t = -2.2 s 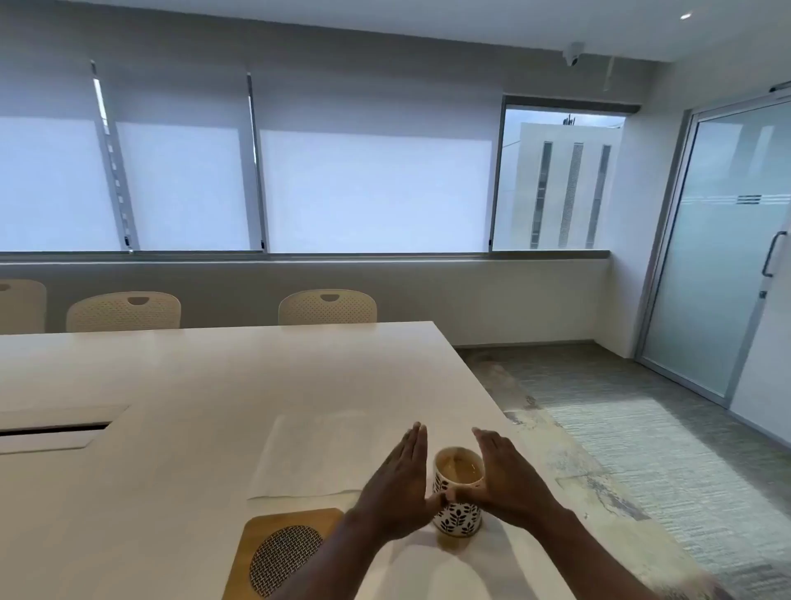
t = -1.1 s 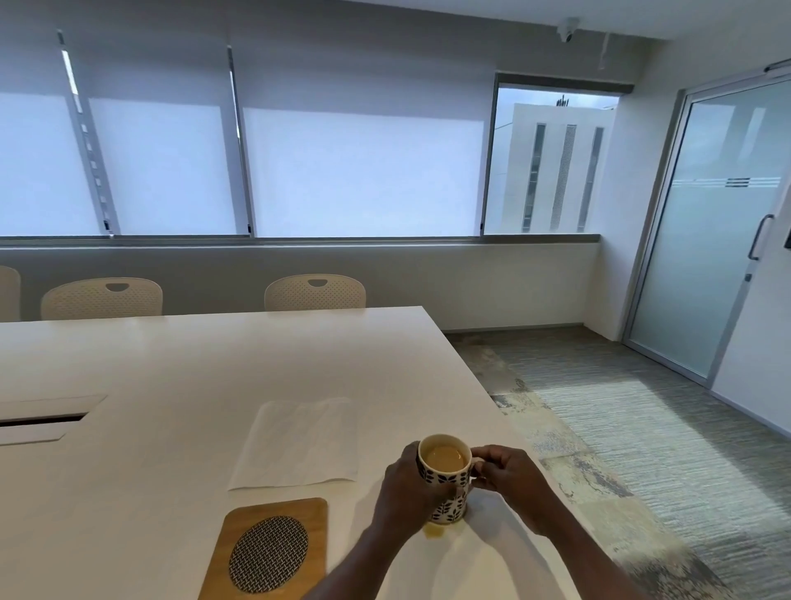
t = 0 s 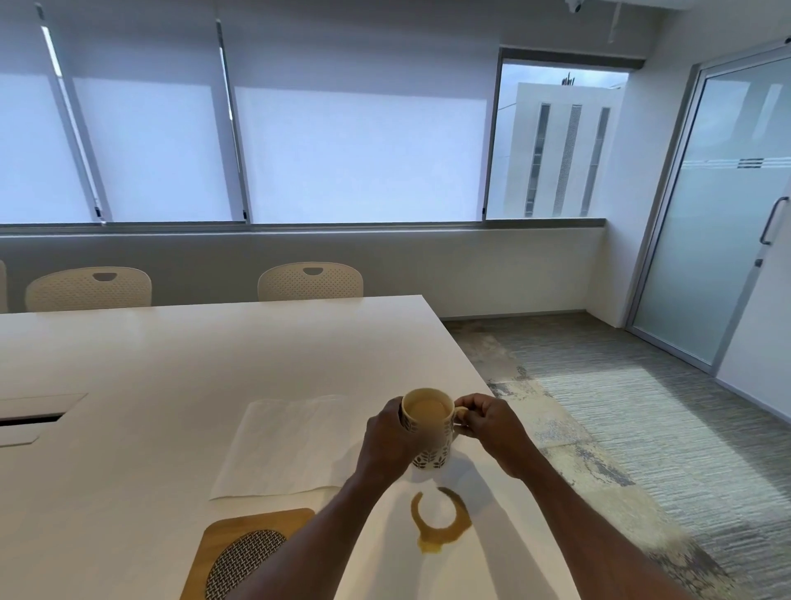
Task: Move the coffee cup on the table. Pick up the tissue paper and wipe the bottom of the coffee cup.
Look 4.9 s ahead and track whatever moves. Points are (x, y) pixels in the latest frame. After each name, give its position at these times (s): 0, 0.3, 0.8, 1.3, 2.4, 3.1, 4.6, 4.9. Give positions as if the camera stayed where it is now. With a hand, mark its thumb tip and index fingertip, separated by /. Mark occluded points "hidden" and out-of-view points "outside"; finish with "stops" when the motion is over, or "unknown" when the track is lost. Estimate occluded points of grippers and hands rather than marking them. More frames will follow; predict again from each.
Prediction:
left hand: (446, 438)/(420, 403) (435, 430)/(412, 399) (430, 427)/(408, 398) (427, 432)/(405, 402) (315, 443)/(312, 409) (263, 466)/(266, 453) (234, 451)/(227, 455) (235, 453)/(224, 457)
right hand: (459, 412)/(451, 413) (448, 407)/(441, 407) (443, 407)/(437, 407) (442, 412)/(435, 412) (457, 398)/(454, 376) (317, 472)/(328, 443) (291, 480)/(303, 457) (290, 479)/(302, 455)

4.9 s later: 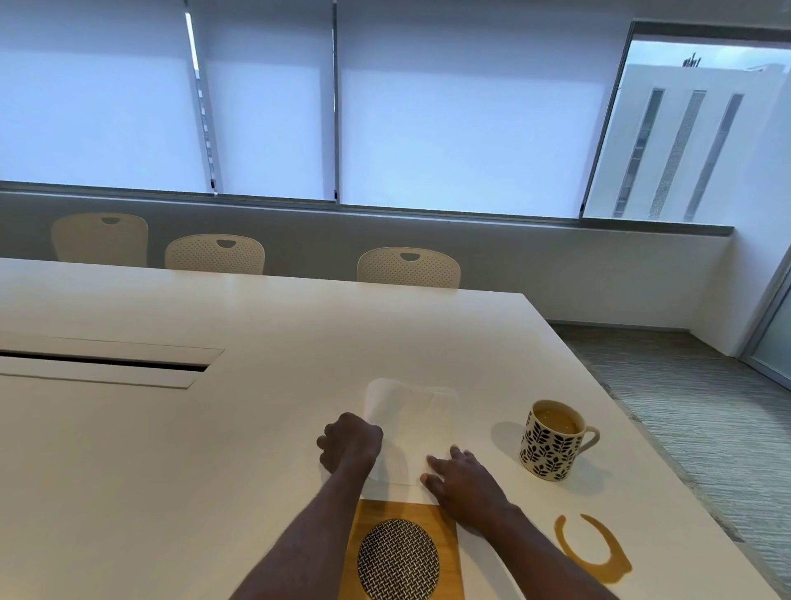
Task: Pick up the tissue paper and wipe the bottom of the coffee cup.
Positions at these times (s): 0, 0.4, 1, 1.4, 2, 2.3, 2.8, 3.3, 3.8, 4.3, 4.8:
white tissue paper: (410, 428) (410, 428) (415, 419) (431, 422) (495, 411) (493, 422) (613, 468) (570, 422) (576, 441) (620, 403) (600, 428)
left hand: (369, 434)/(356, 435) (374, 431)/(349, 427) (391, 409)/(386, 415) (419, 391)/(438, 385) (480, 424)/(453, 412) (489, 395)/(485, 393) (518, 417)/(510, 389) (552, 457)/(522, 385) (535, 417)/(531, 396) (565, 445)/(509, 377) (567, 417)/(553, 407)
right hand: (425, 472)/(431, 448) (425, 474)/(431, 451) (429, 459)/(444, 441) (454, 394)/(449, 409) (495, 402)/(507, 382) (499, 401)/(507, 384) (635, 444)/(624, 442) (573, 451)/(584, 417) (542, 446)/(555, 417) (618, 434)/(626, 415) (586, 438)/(575, 437)

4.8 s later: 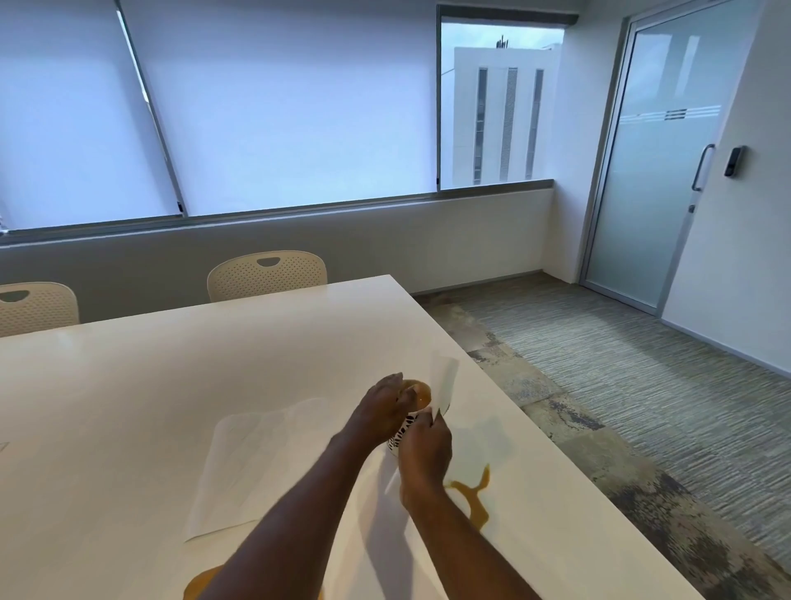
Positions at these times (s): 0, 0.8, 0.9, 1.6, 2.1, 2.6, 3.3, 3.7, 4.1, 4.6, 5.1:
leaf-patterned coffee mug: (408, 418) (408, 408) (409, 407) (414, 412) (412, 419) (424, 389) (420, 379) (424, 381) (417, 385) (423, 378) (425, 383)
white tissue paper: (440, 396) (442, 402) (442, 401) (455, 415) (496, 427) (481, 427) (450, 415) (439, 429) (427, 431) (456, 403) (456, 416)
left hand: (413, 394)/(404, 387) (417, 409)/(409, 381) (417, 408)/(408, 380) (429, 402)/(404, 379) (436, 420)/(394, 364) (448, 380)/(401, 324) (445, 362)/(384, 305) (448, 364)/(381, 305) (443, 371)/(374, 310) (450, 362)/(379, 306) (453, 369)/(381, 314)
right hand: (429, 411)/(424, 410) (404, 402)/(426, 377) (394, 409)/(412, 399) (442, 422)/(432, 426) (499, 428)/(501, 427) (487, 425)/(489, 420) (456, 408)/(421, 395) (439, 419)/(413, 405) (436, 404)/(413, 386) (467, 404)/(438, 383) (453, 411)/(430, 393)

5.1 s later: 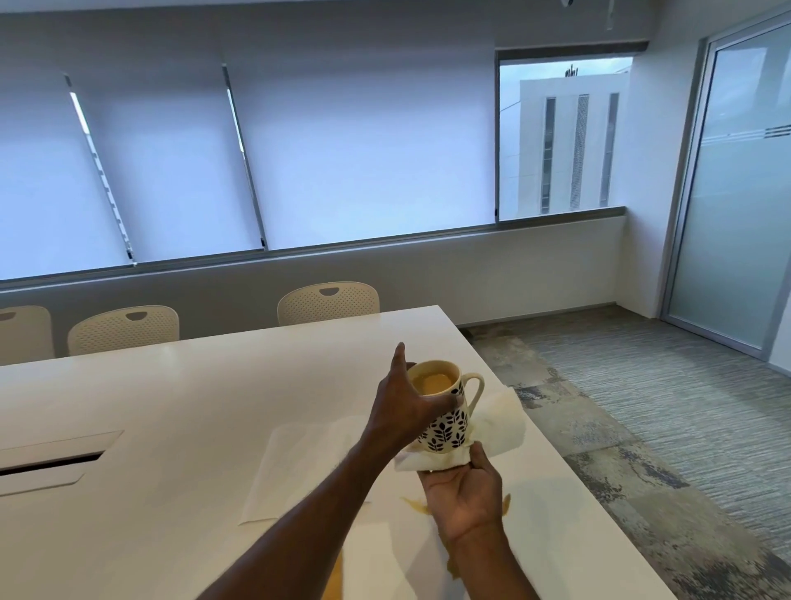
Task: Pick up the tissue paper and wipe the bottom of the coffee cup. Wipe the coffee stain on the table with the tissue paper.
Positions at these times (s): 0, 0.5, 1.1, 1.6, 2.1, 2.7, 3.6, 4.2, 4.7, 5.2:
leaf-patterned coffee mug: (439, 406) (434, 408) (417, 410) (414, 411) (390, 402) (373, 408) (383, 405) (388, 412) (394, 421) (400, 425)
white tissue paper: (470, 439) (442, 454) (445, 459) (439, 455) (476, 400) (437, 447) (456, 469) (468, 502) (474, 521) (466, 526)
left hand: (464, 394)/(405, 342) (458, 399)/(403, 340) (441, 399)/(383, 347) (439, 401)/(379, 347) (410, 391)/(351, 344) (393, 397)/(338, 352) (402, 395)/(348, 349) (409, 401)/(352, 351) (416, 410)/(360, 354) (425, 417)/(367, 356)
right hand: (467, 435)/(446, 416) (447, 430)/(429, 413) (463, 450)/(438, 434) (449, 444)/(424, 435) (478, 390)/(477, 393) (442, 456)/(417, 449) (425, 472)/(414, 451) (431, 502)/(419, 478) (436, 529)/(421, 499) (453, 452)/(448, 448)

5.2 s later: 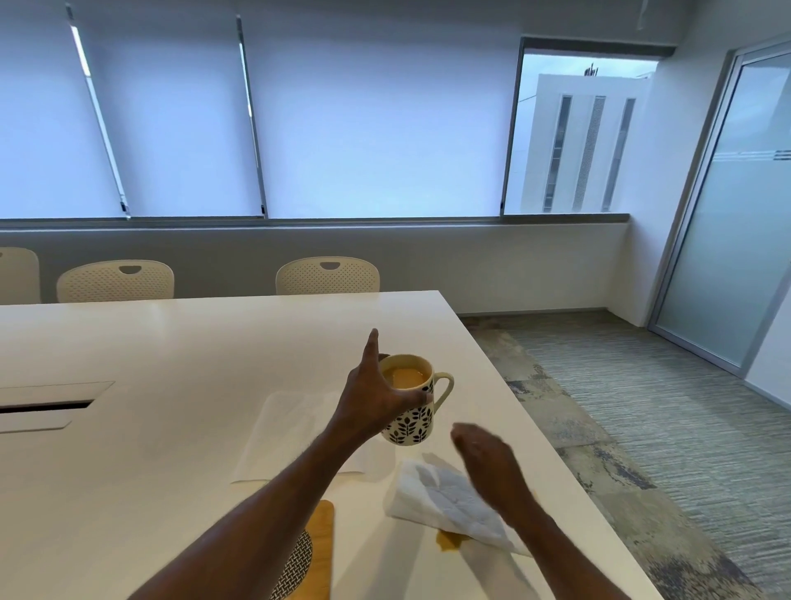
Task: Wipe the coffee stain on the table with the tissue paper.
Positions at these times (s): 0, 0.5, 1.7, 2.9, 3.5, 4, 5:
leaf-patterned coffee mug: (407, 400) (421, 403) (425, 414) stops
white tissue paper: (454, 502) (454, 502) (454, 502) (440, 519) (447, 537) (446, 483) (452, 477)
left hand: (431, 395)/(377, 329) (444, 402)/(395, 343) (447, 419)/(404, 362) (408, 546)/(417, 519) (424, 566)/(441, 548) (415, 470)/(430, 454) (438, 476)/(450, 451)
right hand: (453, 431)/(447, 427) (463, 388)/(458, 382) (463, 405)/(462, 399) (465, 544)/(434, 523) (475, 568)/(438, 559) (455, 478)/(442, 461) (446, 479)/(455, 471)

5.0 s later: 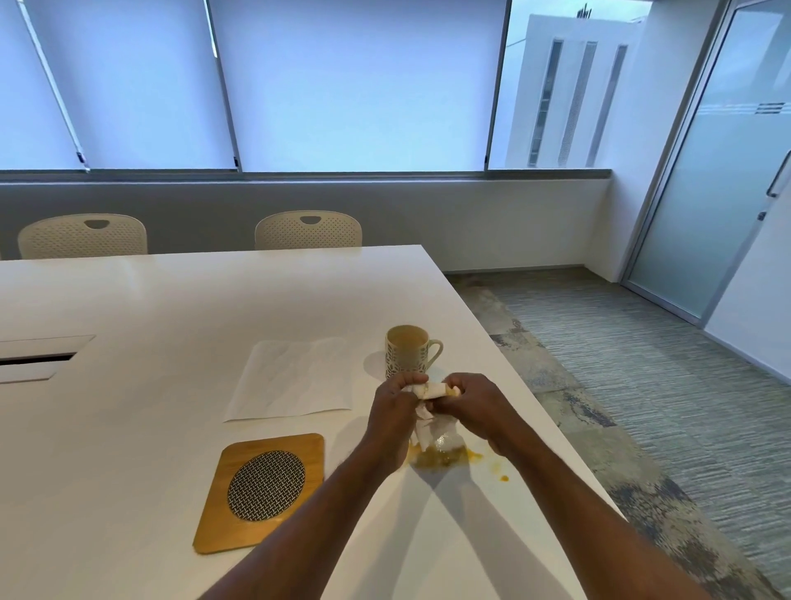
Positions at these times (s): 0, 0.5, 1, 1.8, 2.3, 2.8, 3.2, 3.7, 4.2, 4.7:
white tissue paper: (433, 408) (474, 428) (406, 452) (437, 447) (440, 400) (444, 421) (402, 462) (437, 448) (432, 381) (469, 378)
left hand: (420, 405)/(431, 383) (435, 418)/(437, 406) (391, 437)/(400, 404) (419, 445)/(426, 418) (434, 391)/(437, 391) (439, 416)/(446, 405) (401, 416)/(413, 402) (410, 424)/(416, 404) (440, 378)/(437, 366) (472, 374)/(468, 366)
right hand: (427, 407)/(435, 401) (484, 424)/(475, 420) (396, 449)/(391, 444) (430, 443)/(421, 432) (435, 388)/(432, 383) (448, 411)/(443, 400) (406, 458)/(399, 455) (446, 444)/(429, 429) (437, 384)/(425, 371) (480, 378)/(478, 374)

